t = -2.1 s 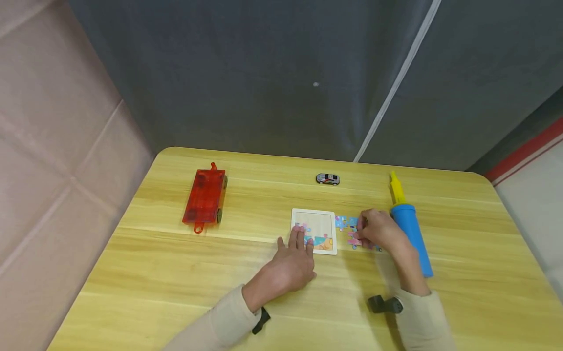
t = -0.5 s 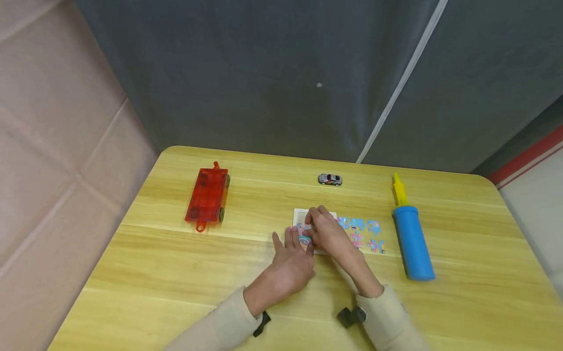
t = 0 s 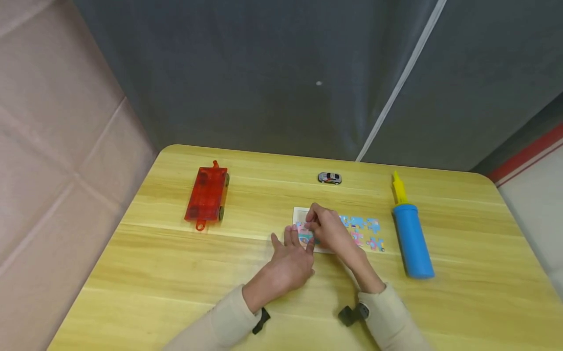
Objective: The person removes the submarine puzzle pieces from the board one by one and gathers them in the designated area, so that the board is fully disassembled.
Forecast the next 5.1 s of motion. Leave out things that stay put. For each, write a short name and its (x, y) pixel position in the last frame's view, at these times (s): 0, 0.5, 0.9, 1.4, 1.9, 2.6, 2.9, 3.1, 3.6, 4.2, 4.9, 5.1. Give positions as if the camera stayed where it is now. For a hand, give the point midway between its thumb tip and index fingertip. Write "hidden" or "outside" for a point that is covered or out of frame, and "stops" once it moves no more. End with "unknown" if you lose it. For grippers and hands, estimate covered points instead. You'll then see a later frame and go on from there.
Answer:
pink and white puzzle piece: (303, 227) (313, 224) (336, 231) (347, 237) stops
right hand: (307, 226) (318, 222) (341, 228) (350, 234) (351, 235) (351, 233) (352, 234) (355, 233) (360, 238) (323, 243) (326, 239) (329, 237)

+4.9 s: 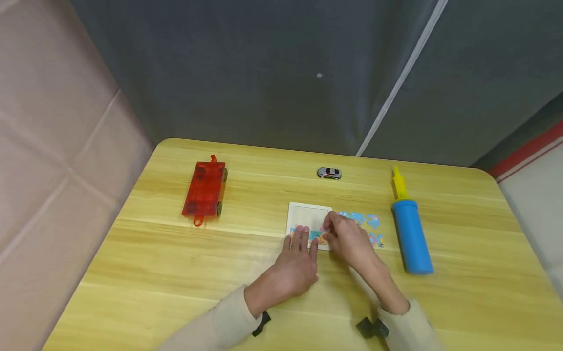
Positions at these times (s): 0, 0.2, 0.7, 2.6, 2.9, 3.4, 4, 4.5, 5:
orange corner puzzle piece: (323, 239) (323, 238) (341, 241) hidden hidden (375, 261) stops
blue and orange edge puzzle piece: (312, 235) (312, 235) (312, 235) (312, 235) (312, 235) (310, 236) (310, 236) (329, 239) (354, 248)
right hand: (325, 235) (328, 234) (347, 238) unknown

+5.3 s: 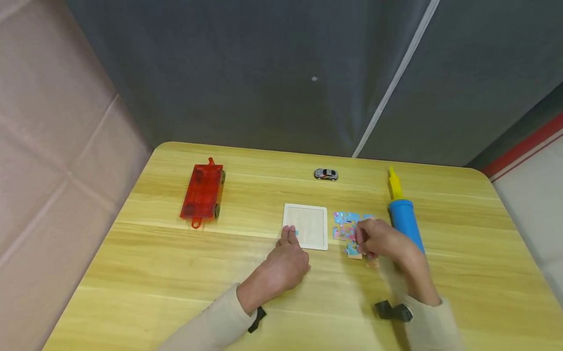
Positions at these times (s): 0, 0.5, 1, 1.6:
left hand: (301, 263) (301, 262) (301, 260) (292, 229)
right hand: (359, 250) (361, 249) (353, 239) (295, 233)

